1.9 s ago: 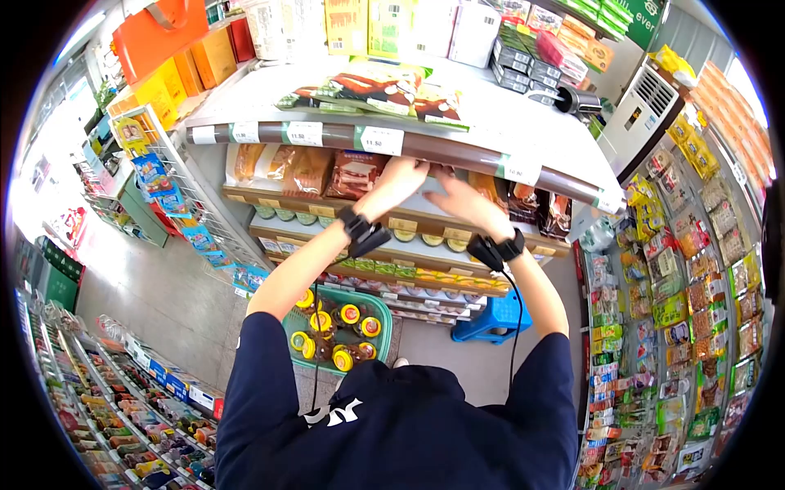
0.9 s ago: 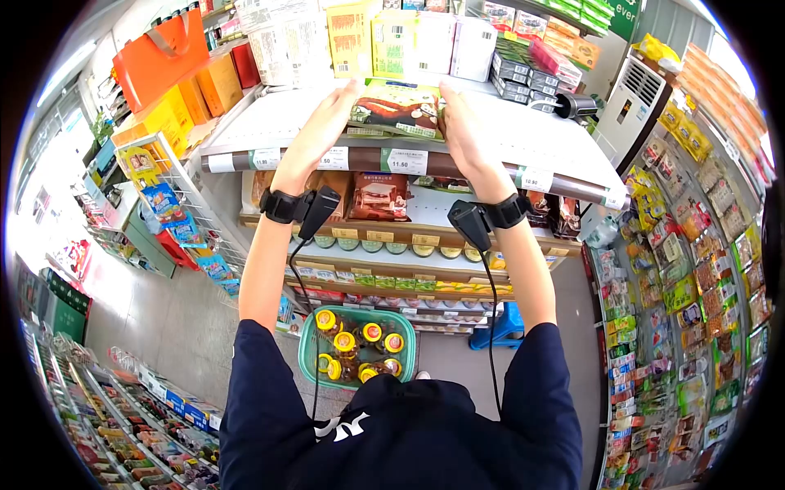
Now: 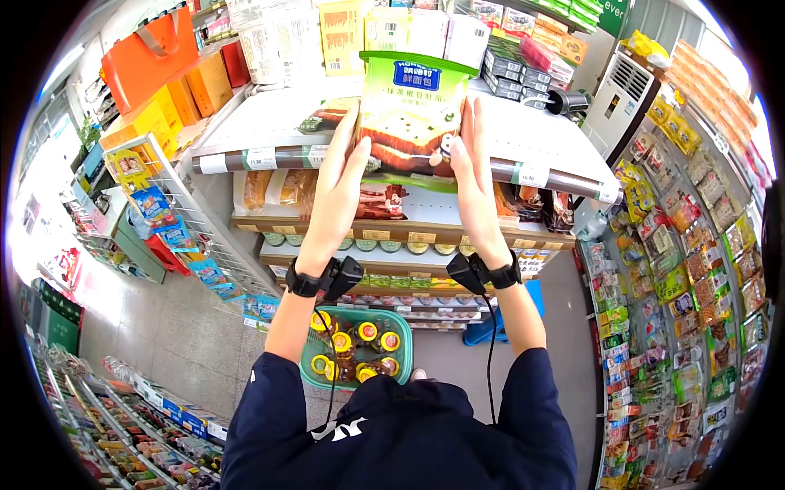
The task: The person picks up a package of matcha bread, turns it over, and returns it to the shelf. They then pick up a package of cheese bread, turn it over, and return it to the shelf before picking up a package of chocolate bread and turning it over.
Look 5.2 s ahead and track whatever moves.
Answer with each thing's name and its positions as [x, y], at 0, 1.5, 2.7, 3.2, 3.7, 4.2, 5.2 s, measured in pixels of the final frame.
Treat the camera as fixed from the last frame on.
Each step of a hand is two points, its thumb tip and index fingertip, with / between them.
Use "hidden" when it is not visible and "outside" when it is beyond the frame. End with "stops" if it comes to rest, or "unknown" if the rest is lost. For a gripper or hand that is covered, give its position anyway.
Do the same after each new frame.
green matcha bread package: [412, 115] [434, 234] [442, 188] [444, 183] [442, 181] [444, 181] [448, 184]
left hand: [367, 137]/[358, 103] [422, 259]/[404, 219] [430, 199]/[418, 164] [428, 193]/[415, 164] [433, 181]/[436, 168] [427, 182]/[433, 165] [437, 190]/[436, 170]
right hand: [458, 142]/[483, 98] [450, 255]/[472, 218] [445, 208]/[469, 168] [444, 201]/[466, 161] [446, 194]/[461, 164] [445, 192]/[463, 164] [444, 209]/[458, 179]

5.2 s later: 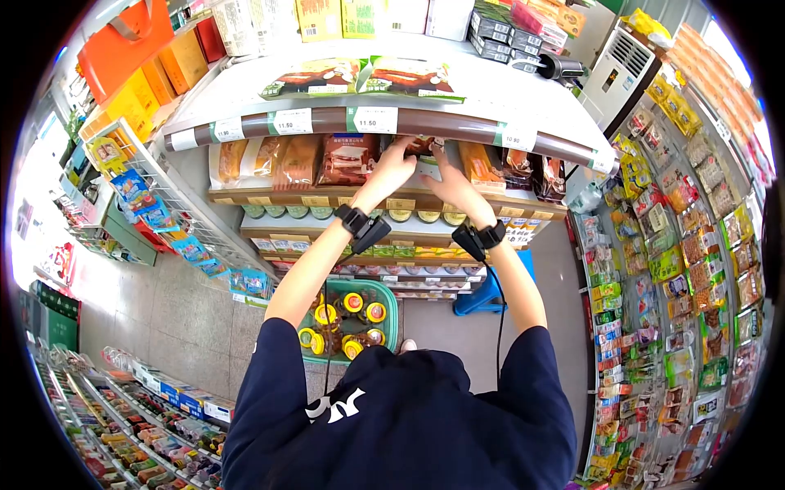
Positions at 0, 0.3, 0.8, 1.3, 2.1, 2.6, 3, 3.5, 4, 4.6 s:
green matcha bread package: [410, 78] [410, 78] [410, 78] [410, 78] [410, 78] [411, 76] [411, 63] [424, 73] [418, 169] [407, 226]
left hand: [415, 153]/[414, 133] [409, 155]/[413, 142] [395, 169]/[396, 155] [393, 152]/[403, 136] [410, 72]/[392, 43] [397, 77]/[381, 60] [397, 78]/[379, 50] [389, 96]/[372, 59] [378, 193]/[365, 158] [374, 238]/[365, 214]
right hand: [423, 174]/[438, 142] [432, 168]/[430, 152] [428, 172]/[434, 159] [439, 166]/[435, 146] [443, 62]/[458, 87] [434, 73]/[450, 95] [442, 66]/[444, 65] [469, 109]/[487, 80] [455, 207]/[472, 174] [442, 243]/[447, 223]

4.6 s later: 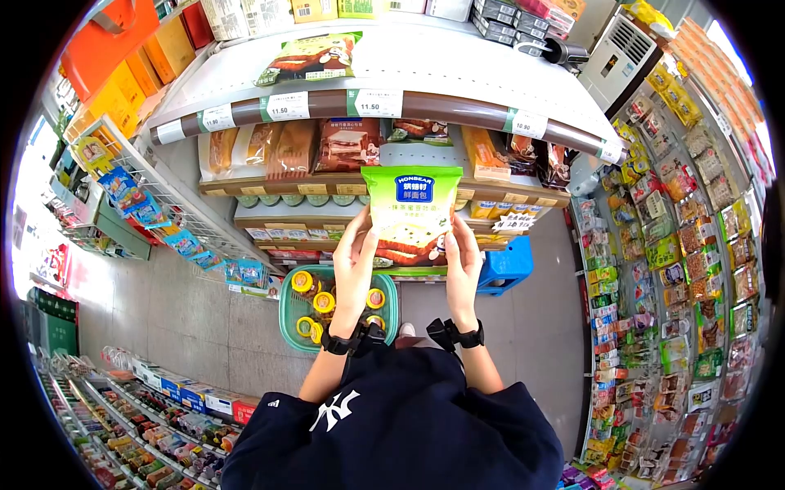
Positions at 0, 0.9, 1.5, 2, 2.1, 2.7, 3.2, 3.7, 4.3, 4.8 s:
green matcha bread package: [412, 217] [415, 218] [431, 152] [434, 140] [431, 139] [429, 138] [431, 138] [430, 137] [383, 149] [383, 149]
left hand: [378, 230]/[367, 204] [388, 230]/[378, 206] [410, 167]/[397, 142] [411, 147]/[399, 121] [411, 143]/[399, 116] [410, 149]/[401, 109] [408, 153]/[399, 114] [406, 155]/[403, 115] [342, 147]/[354, 126] [247, 116]/[252, 93]
right hand: [449, 234]/[453, 212] [436, 233]/[448, 209] [451, 154]/[461, 139] [442, 149]/[464, 118] [439, 145]/[460, 115] [431, 156]/[456, 113] [433, 154]/[458, 114] [431, 157]/[457, 118] [417, 169]/[417, 141] [359, 134]/[343, 117]

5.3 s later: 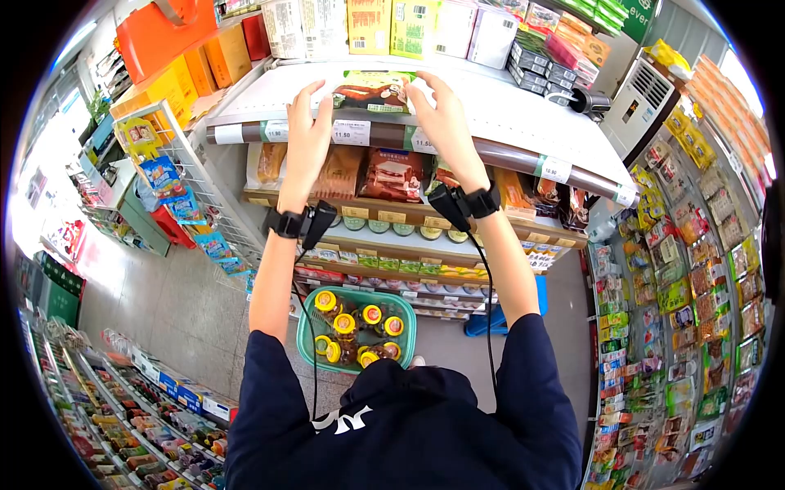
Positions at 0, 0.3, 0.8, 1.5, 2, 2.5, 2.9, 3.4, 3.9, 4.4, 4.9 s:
green matcha bread package: [372, 92] [370, 90] [375, 90] [370, 64] [363, 72] [361, 145] [366, 197] [364, 230] [372, 253] [379, 275] [381, 280]
left hand: [328, 94]/[322, 80] [330, 66]/[329, 64] [345, 79]/[335, 91] [338, 72]/[335, 56] [310, 92]/[305, 63] [317, 165]/[313, 130] [321, 208]/[316, 175] [328, 239]/[326, 213] [336, 258]/[334, 233] [344, 277]/[345, 255] [349, 280]/[351, 262]
right hand: [411, 84]/[420, 70] [400, 66]/[411, 68] [390, 80]/[392, 95] [385, 72]/[392, 51] [381, 102]/[404, 70] [378, 187]/[400, 147] [384, 216]/[394, 193] [381, 239]/[384, 228] [384, 259]/[392, 243] [404, 264]/[410, 252] [408, 264]/[405, 262]

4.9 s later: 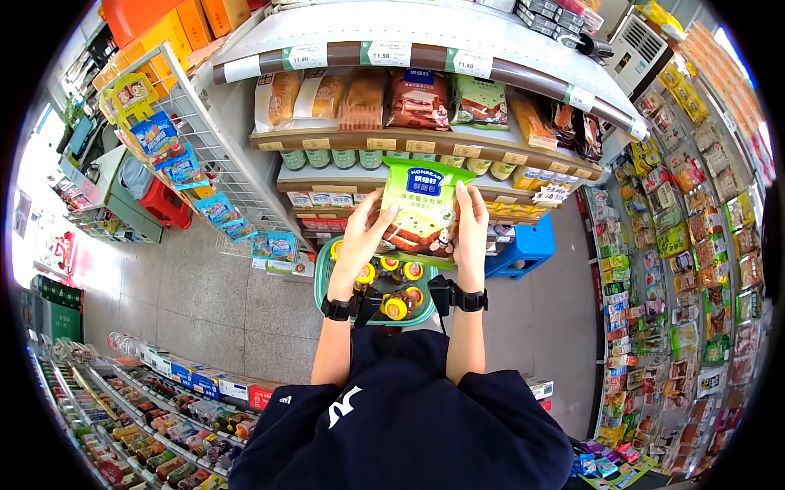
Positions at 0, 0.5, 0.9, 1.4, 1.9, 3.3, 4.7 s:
green matcha bread package: [422, 209] [429, 211] [424, 225] [421, 229] [412, 224] [439, 202] [490, 104]
left hand: [397, 207]/[394, 189] [404, 210]/[398, 189] [384, 192]/[389, 194] [379, 192]/[380, 199] [376, 189]/[376, 193] [415, 205]/[411, 188] [472, 102]/[468, 82]
right hand: [460, 183]/[453, 184] [475, 180]/[463, 187] [460, 185]/[451, 192] [456, 191]/[450, 199] [451, 194]/[451, 203] [447, 214]/[459, 193] [517, 114]/[522, 100]

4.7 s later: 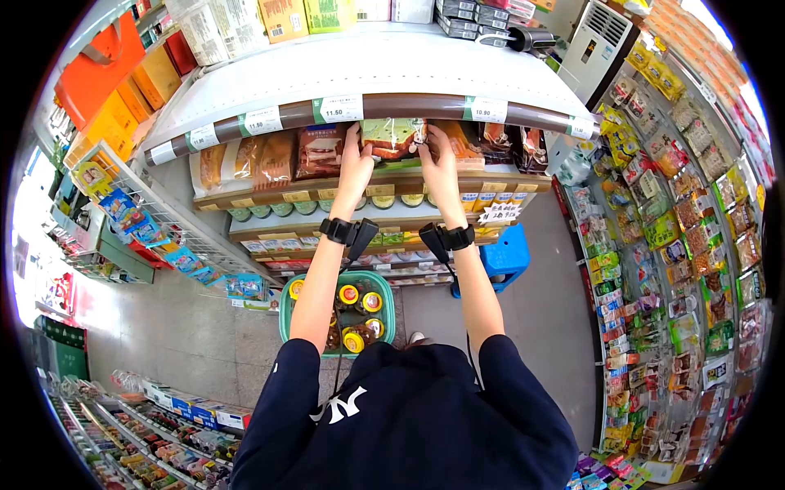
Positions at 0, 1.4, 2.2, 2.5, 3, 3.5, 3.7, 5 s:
yellow cheese bread package: [461, 143] [461, 143] [458, 144] [459, 143] [468, 155] [475, 170] [478, 171] [481, 224]
left hand: [369, 141]/[364, 119] [384, 155]/[367, 135] [424, 153]/[417, 123] unknown
right hand: [420, 143]/[427, 125] [461, 164]/[482, 143] [451, 160]/[488, 140] [456, 155]/[491, 135] [477, 178]/[507, 155] [483, 212]/[511, 184] [485, 216]/[510, 190] [510, 251]/[504, 233]

